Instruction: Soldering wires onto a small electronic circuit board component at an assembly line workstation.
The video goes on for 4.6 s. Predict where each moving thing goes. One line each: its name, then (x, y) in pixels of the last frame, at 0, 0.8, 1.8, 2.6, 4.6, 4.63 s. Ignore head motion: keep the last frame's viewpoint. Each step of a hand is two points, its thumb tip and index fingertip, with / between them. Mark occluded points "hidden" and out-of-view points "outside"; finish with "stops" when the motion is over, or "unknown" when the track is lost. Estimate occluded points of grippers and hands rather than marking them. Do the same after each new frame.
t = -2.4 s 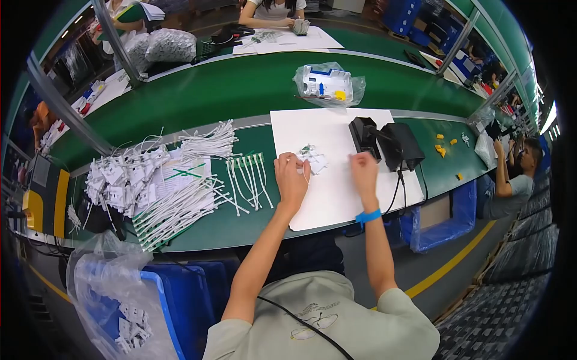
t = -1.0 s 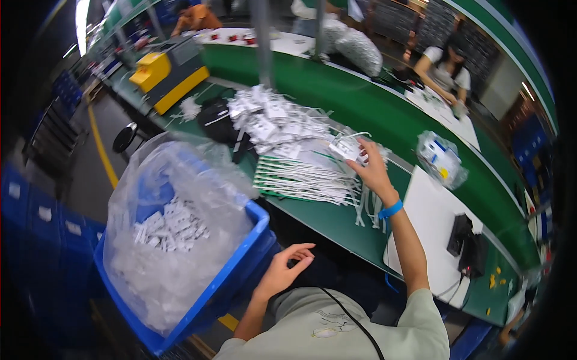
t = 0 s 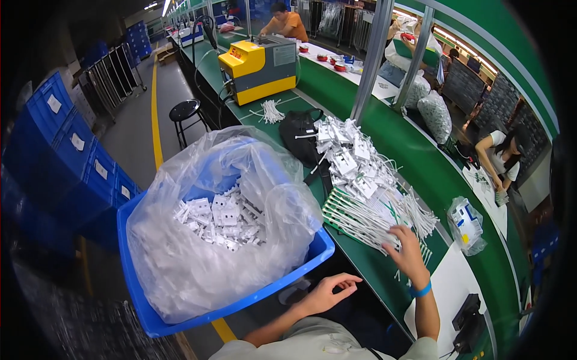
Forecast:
white plastic housing: hidden hidden hidden (190, 209) (390, 239) (390, 237)
left hand: (353, 289)/(360, 280) (368, 301)/(373, 292) (386, 284)/(372, 287) (221, 219)/(213, 208) (384, 240)/(393, 236) (384, 240)/(393, 235)
right hand: (385, 245)/(390, 233) (403, 265)/(405, 262) (410, 280)/(406, 281) (408, 280)/(404, 280) (402, 216)/(399, 219) (401, 217)/(400, 218)

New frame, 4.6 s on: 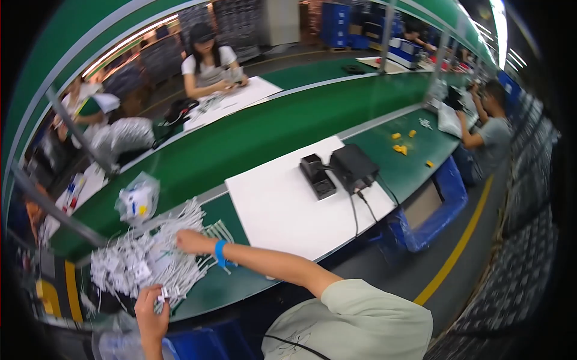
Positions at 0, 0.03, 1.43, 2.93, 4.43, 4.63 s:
white plastic housing: (163, 295) (163, 294) (165, 172) (229, 256) (219, 268) (220, 268)
small green circuit board with white wire: hidden hidden (224, 176) (225, 241) (220, 261) (219, 259)
left hand: (164, 301)/(160, 294) (164, 299)/(160, 292) (161, 180)/(161, 170) (199, 243)/(243, 244) (206, 278)/(225, 253) (206, 277)/(226, 253)
right hand: (177, 241)/(181, 242) (178, 242)/(181, 241) (224, 183)/(227, 192) (234, 240)/(239, 235) (227, 258)/(227, 253) (225, 257)/(226, 255)

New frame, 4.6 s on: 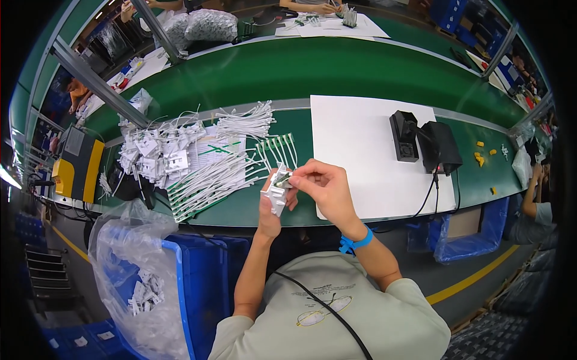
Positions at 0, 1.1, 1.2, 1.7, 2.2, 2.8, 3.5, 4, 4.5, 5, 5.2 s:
white plastic housing: (279, 189) (282, 189) (282, 188) (283, 190) (290, 188) (289, 196) (303, 207) (312, 181) (344, 157) stops
small green circuit board with white wire: (283, 178) (286, 178) (287, 178) (287, 177) (291, 176) (289, 179) (312, 196) (322, 184) (356, 161) stops
left hand: (262, 194)/(290, 173) (259, 185)/(296, 175) (261, 187)/(294, 174) (259, 186)/(298, 179) (282, 188)/(300, 178) (271, 183)/(292, 178) (309, 197)/(307, 195) (319, 183)/(310, 176) (354, 196)/(352, 166) (350, 185)/(350, 158) (350, 184)/(352, 158)
right hand: (292, 179)/(294, 177) (294, 183)/(294, 182) (294, 182)/(295, 181) (297, 180)/(304, 176) (300, 177)/(305, 172) (302, 184)/(305, 176) (313, 185)/(312, 183) (328, 182)/(327, 181) (376, 148)/(384, 151) (411, 127)/(414, 127) (416, 126)/(417, 128)

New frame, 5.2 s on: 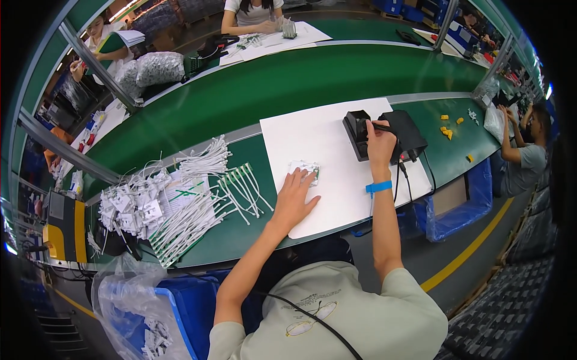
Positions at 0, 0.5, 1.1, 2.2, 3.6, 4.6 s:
white plastic housing: (304, 173) (304, 173) (293, 160) stops
small green circuit board with white wire: (316, 174) (316, 174) (305, 160) stops
black soldering iron: (380, 127) (388, 152) (351, 149) (335, 161) (343, 164) (336, 168)
left hand: (316, 197)/(312, 172) (313, 192)/(309, 174) (305, 170)/(297, 160) (307, 169)/(297, 161) (301, 170)/(295, 158) (299, 171)/(295, 160)
right hand: (369, 122)/(371, 123) (382, 141)/(379, 140) (348, 148)/(350, 148) (333, 159)/(339, 163) (340, 162)/(345, 165) (333, 166)/(339, 169)

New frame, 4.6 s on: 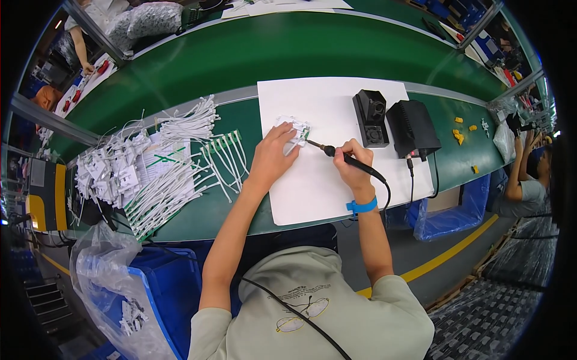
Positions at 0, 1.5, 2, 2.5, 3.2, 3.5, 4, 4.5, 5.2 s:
small green circuit board with white wire: (305, 133) (303, 122) (304, 120) (304, 120) (304, 120) (303, 120) (305, 120) (303, 123) (300, 128)
black soldering iron: (343, 156) (342, 143) (331, 137) (331, 136) (329, 137) (329, 136) (356, 141) (374, 137) (371, 133)
left hand: (296, 146)/(293, 133) (299, 148)/(284, 126) stops
right hand: (336, 149)/(342, 153) (334, 135)/(340, 139) (321, 129)/(328, 134) (321, 128)/(328, 134) (321, 128)/(327, 134) (321, 127)/(328, 135) (350, 128)/(353, 136) (374, 126)/(372, 132) (372, 125)/(370, 130)

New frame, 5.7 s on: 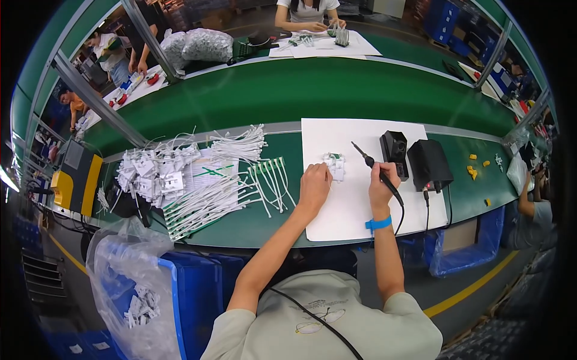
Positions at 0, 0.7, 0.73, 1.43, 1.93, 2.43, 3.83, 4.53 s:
white plastic housing: (334, 166) (333, 165) (333, 165) (337, 166) (341, 161) (346, 163) stops
small green circuit board with white wire: (334, 157) (335, 156) (336, 155) (337, 156) (342, 156) (347, 158) stops
black soldering iron: (378, 169) (428, 157) (432, 157) (422, 155) (430, 160) (421, 171) (377, 182) (369, 182)
left hand: (327, 173)/(325, 174) (330, 171)/(327, 170) (329, 170)/(327, 170) (333, 174)/(332, 171) (341, 178)/(342, 173) (349, 182)/(350, 180) (348, 187)/(349, 185) (348, 186)/(348, 185)
right hand: (374, 162)/(377, 167) (429, 146)/(427, 151) (428, 145)/(426, 150) (418, 146)/(421, 145) (427, 149)/(426, 155) (419, 157)/(418, 163) (372, 172)/(377, 178) (364, 171)/(370, 178)

